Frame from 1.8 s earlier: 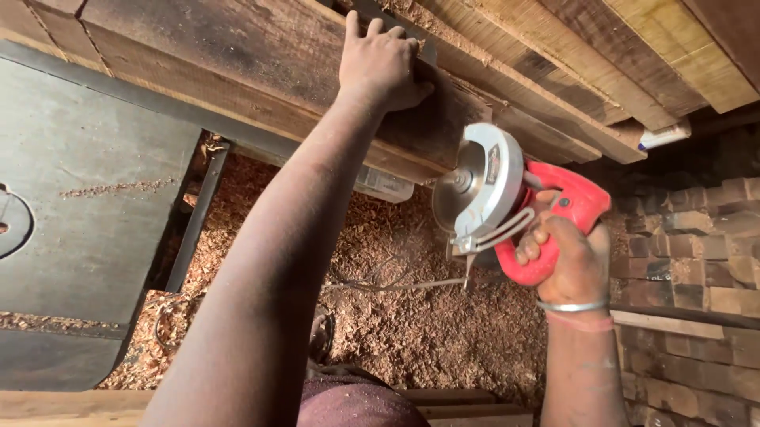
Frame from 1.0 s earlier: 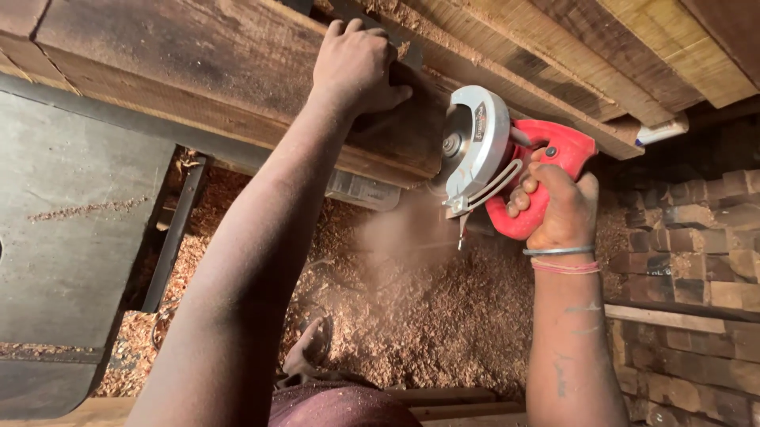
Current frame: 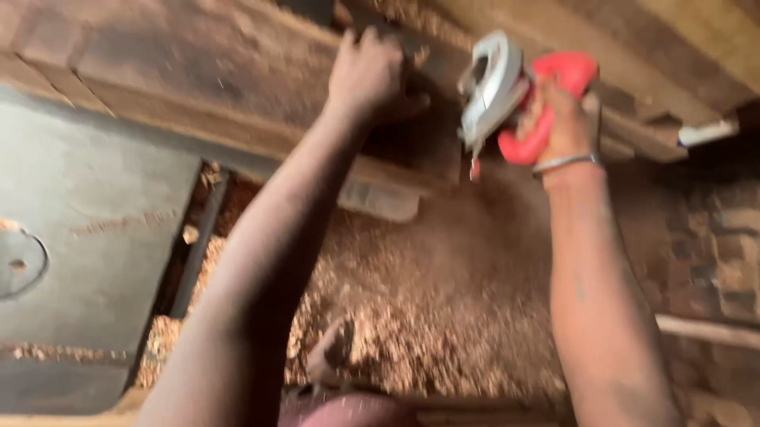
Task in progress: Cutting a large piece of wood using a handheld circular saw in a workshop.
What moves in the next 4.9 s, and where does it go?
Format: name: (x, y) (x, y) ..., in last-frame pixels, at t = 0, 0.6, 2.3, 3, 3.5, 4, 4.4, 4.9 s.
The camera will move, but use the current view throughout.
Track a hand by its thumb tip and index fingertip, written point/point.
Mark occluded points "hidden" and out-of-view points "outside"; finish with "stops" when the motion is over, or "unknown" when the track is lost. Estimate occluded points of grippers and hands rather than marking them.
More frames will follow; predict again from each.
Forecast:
red and silver circular saw: (518, 100) (523, 100) (504, 116) (454, 409) (483, 384) (510, 351) (603, 326) (577, 255)
large wooden beam with saw cuts: (226, 83) (226, 83) (226, 83) (262, 110) (286, 119) (354, 108) (363, 91) (341, 76)
left hand: (421, 98)/(402, 70) (428, 104)/(410, 79) (430, 107)/(417, 73) (430, 175)/(421, 140) (410, 189)/(380, 198) (440, 187)/(453, 89) (460, 175)/(472, 81) (462, 178)/(475, 76)
right hand: (548, 86)/(546, 88) (548, 87)/(546, 81) (544, 72)/(542, 88) (474, 401)/(477, 401) (502, 390)/(508, 383) (541, 360)/(529, 349) (644, 359)/(636, 314) (627, 280)/(620, 253)

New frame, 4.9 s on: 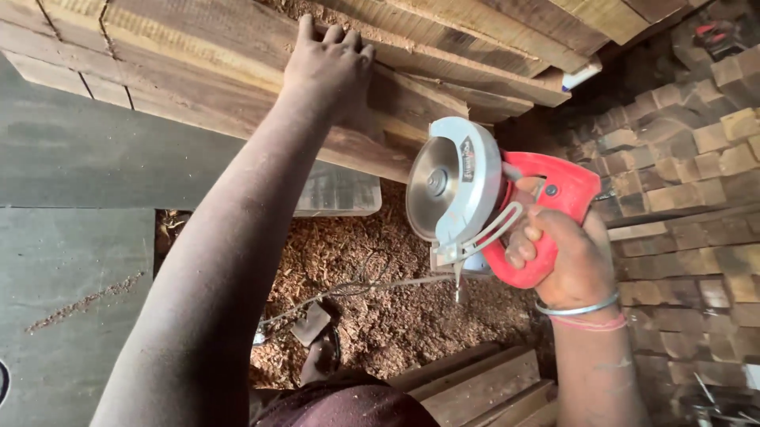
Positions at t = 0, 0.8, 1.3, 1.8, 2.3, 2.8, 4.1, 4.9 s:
red and silver circular saw: (494, 199) (496, 168) (497, 155) (496, 136) (498, 100) (500, 51) (516, 205) (506, 141)
left hand: (379, 149)/(366, 41) (377, 142)/(363, 55) (375, 141)/(364, 56) (373, 138)/(364, 53) (376, 135)/(362, 52) (383, 134)/(366, 40) (388, 130)/(369, 33) (379, 60)/(367, 62)
right hand: (538, 211)/(528, 188) (536, 178)/(535, 163) (536, 159)/(537, 147) (536, 139)/(535, 128) (537, 97)/(534, 89) (535, 32)/(523, 21) (563, 212)/(549, 186) (541, 148)/(540, 140)

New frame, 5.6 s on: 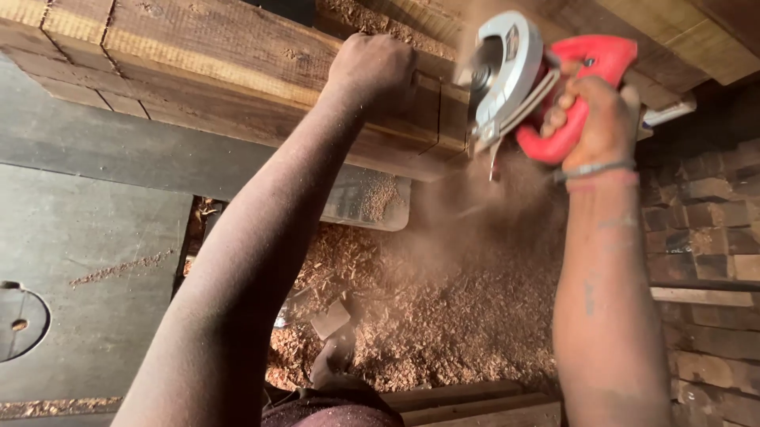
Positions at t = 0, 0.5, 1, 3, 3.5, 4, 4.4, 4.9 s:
red and silver circular saw: (534, 85) (532, 71) (533, 103) hidden (501, 306) (476, 144) (472, 123) (468, 119)
large wooden beam with saw cuts: (243, 77) (243, 77) (243, 77) (244, 131) (240, 62) (209, 35) stops
left hand: (407, 72)/(390, 81) (394, 147)/(388, 40) (394, 144)/(391, 41) (329, 199)/(332, 111) (332, 94)/(324, 14) (350, 84)/outside (348, 82)/outside (352, 88)/outside
right hand: (575, 78)/(569, 71) (570, 54)/(563, 44) (569, 100)/(566, 80) unknown

